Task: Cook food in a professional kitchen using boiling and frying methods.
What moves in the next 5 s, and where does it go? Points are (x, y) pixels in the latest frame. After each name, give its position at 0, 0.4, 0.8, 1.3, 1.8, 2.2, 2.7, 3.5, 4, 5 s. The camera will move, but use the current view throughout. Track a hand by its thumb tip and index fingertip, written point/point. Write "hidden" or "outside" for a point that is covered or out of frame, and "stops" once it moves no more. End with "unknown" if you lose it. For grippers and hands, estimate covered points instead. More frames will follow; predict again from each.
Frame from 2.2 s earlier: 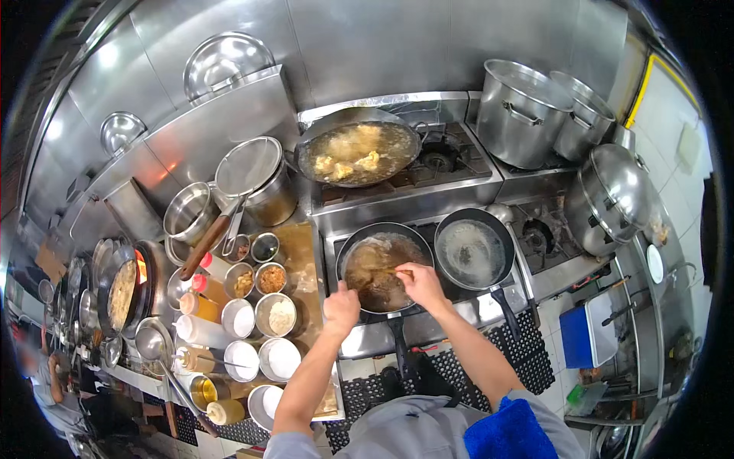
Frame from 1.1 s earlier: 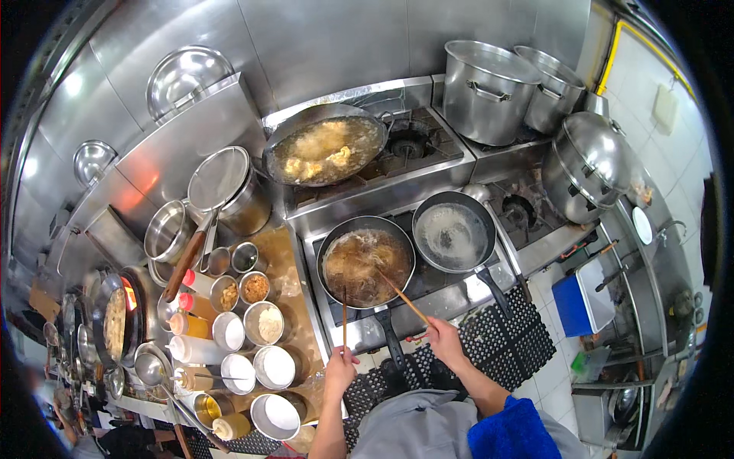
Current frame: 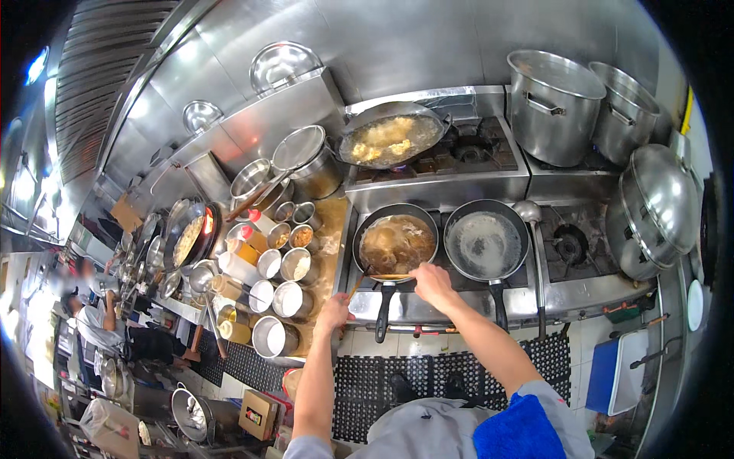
long wooden chopstick: (356, 286) (357, 278) (360, 274) (369, 253) (382, 270) (358, 284) (339, 331) (301, 321) (301, 321) hidden
long wooden chopstick: (396, 277) (402, 262) (428, 246) (425, 227) (418, 237) (433, 243) (350, 334) (300, 326) (300, 326) hidden
left hand: (348, 300)/(347, 297) (344, 291)/(345, 287) (345, 285)/(346, 282) (360, 266)/(361, 269) (364, 283)/(371, 281) (352, 307)/(352, 303) (362, 340)/(366, 338) (341, 381)/(345, 383) (375, 390)/(374, 391) (522, 371)/(516, 369)
right hand: (420, 282)/(413, 277) (423, 269)/(417, 263) (449, 252)/(445, 250) (442, 236)/(435, 234) (434, 230)/(436, 232) (463, 271)/(458, 257) (383, 345)/(377, 338) (331, 358)/(330, 349) (509, 400)/(511, 392) (634, 377)/(632, 374)

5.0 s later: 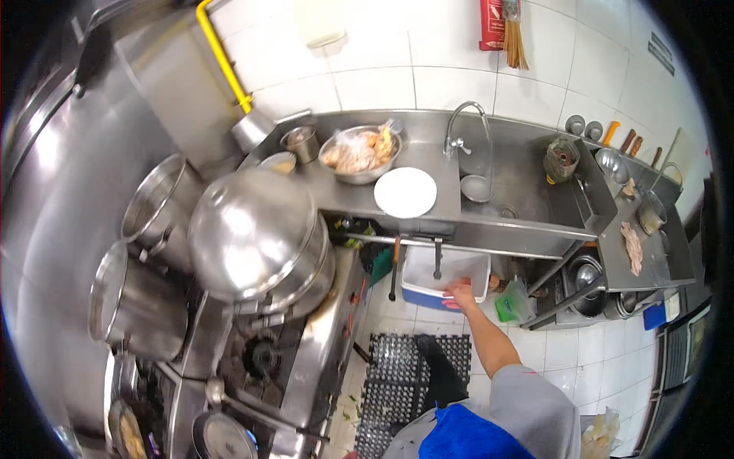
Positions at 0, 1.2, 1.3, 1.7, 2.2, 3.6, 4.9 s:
left hand: (358, 455)/(359, 450) (393, 368)/(391, 365) (392, 368)/(389, 366) (419, 364)/(414, 362) (428, 317)/(420, 326) (492, 156)/(487, 161) (219, 198)/(204, 205)
right hand: (450, 287)/(446, 286) (525, 212)/(528, 214) (509, 227)/(510, 228) (505, 244)/(503, 244) (498, 241)/(498, 242) (576, 343)/(574, 342) (503, 192)/(504, 197)

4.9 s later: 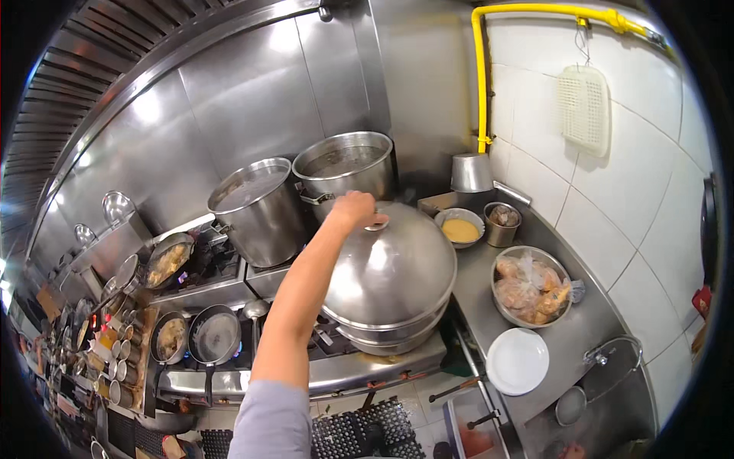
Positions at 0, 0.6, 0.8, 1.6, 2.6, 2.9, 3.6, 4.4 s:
domed steel steamer lid: (388, 262) (358, 223) (317, 198) (287, 175) stops
long metal tongs: hidden hidden hidden (486, 385) (458, 376) (419, 298) (420, 298) (455, 308)
left hand: (385, 220)/(372, 211) (346, 189)/(324, 169) (306, 145)/(287, 140) (142, 254)/(144, 232) (310, 436)/(313, 437) (323, 426)/(325, 427) (384, 421)/(392, 419) (368, 429)/(375, 427)
right hand: (579, 432)/(575, 436) (570, 447)/(574, 445) outside/(568, 458) (504, 413)/(500, 415) (451, 431)/(463, 413) (455, 310)/(446, 293) (442, 304)/(446, 300) (455, 299)/(468, 313)

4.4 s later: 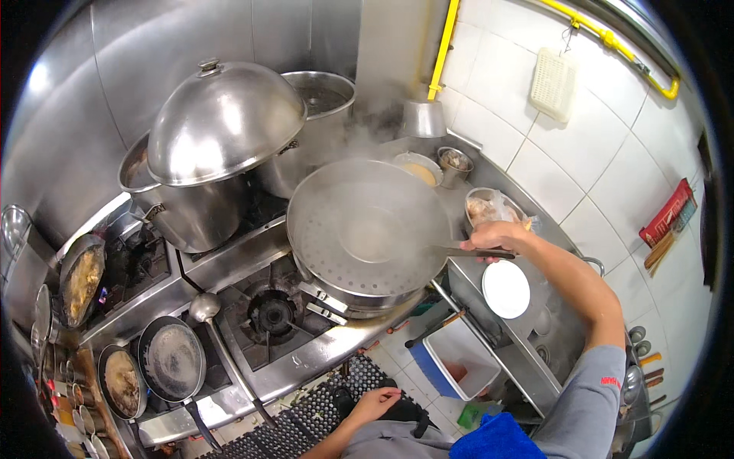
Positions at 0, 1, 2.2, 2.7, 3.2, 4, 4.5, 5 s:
long metal tongs: (464, 252) (447, 250) (530, 244) (586, 311) (572, 373) (554, 379) (554, 376) (564, 368)
small steel steaming bowl: (373, 233) (378, 233) (467, 206) (561, 264) (568, 328) (546, 338) (549, 334) (559, 324)
white food slices: (372, 239) (377, 240) (460, 213) (553, 268) (561, 330) (542, 339) (546, 332) (556, 323)
left hand: (399, 397)/(399, 391) (416, 367)/(414, 364) (338, 446)/(339, 444) (341, 414)/(341, 412) (364, 398)/(363, 395) (348, 409)/(350, 408) (351, 411)/(356, 409) (348, 423)/(347, 417)
right hand: (464, 244)/(478, 254) (443, 250)/(447, 256) (530, 244)/(527, 256) (586, 312)/(585, 320) (570, 368)/(569, 375) (550, 382)/(550, 388) (551, 381)/(550, 386) (561, 372)/(558, 379)

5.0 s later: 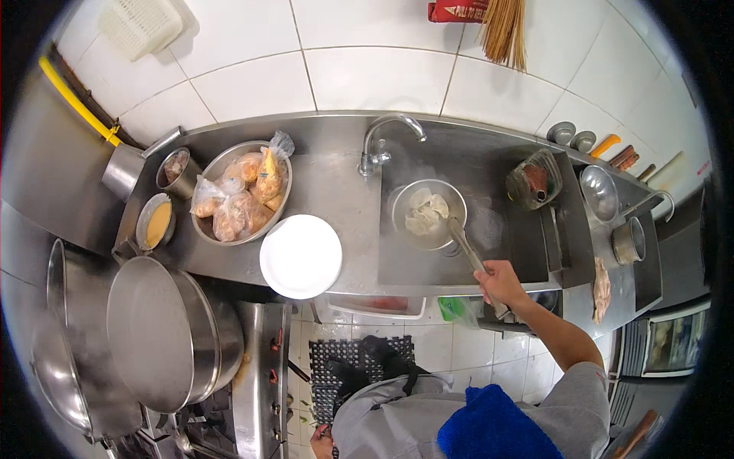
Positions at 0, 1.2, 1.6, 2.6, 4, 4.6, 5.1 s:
long metal tongs: (477, 264) (320, 448) outside outside outside outside outside
small steel steaming bowl: (429, 215) (264, 398) outside outside outside outside (192, 443)
white food slices: (425, 212) (255, 430) outside outside outside stops
left hand: (328, 431)/(326, 425) outside outside outside outside outside outside
right hand: (477, 273)/(479, 282) (328, 452)/(340, 454) outside (200, 456)/(193, 452) outside outside outside

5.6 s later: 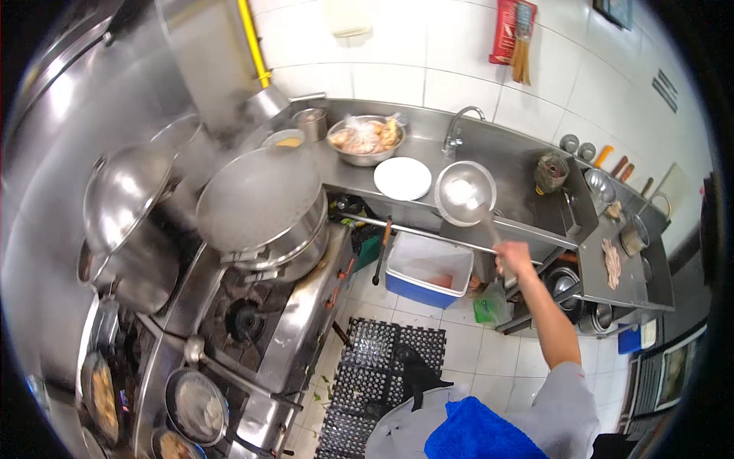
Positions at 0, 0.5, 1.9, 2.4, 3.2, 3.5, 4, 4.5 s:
domed steel steamer lid: (126, 197) (126, 197) (143, 203) (230, 160) (252, 197) (253, 200) (260, 192) (260, 192)
long metal tongs: (497, 241) (495, 208) hidden hidden hidden hidden hidden hidden
curved chrome faucet: (461, 118) (461, 118) (461, 118) (461, 118) (461, 118) (461, 118) (461, 118) (466, 133)
left hand: (342, 451)/(346, 447) (342, 420)/(334, 419) (105, 163)/(93, 173) (193, 119)/(173, 124) (223, 159)/(205, 170) (224, 159)/(205, 170) (387, 149)/(381, 143) (499, 140)/(501, 152)
right hand: (494, 249)/(495, 254) (499, 198)/(494, 207) (478, 194)/(475, 199) (480, 175)/(479, 187) (490, 190)/(488, 195) (477, 176)/(476, 179) (484, 178)/(484, 184) (487, 184)/(483, 186)

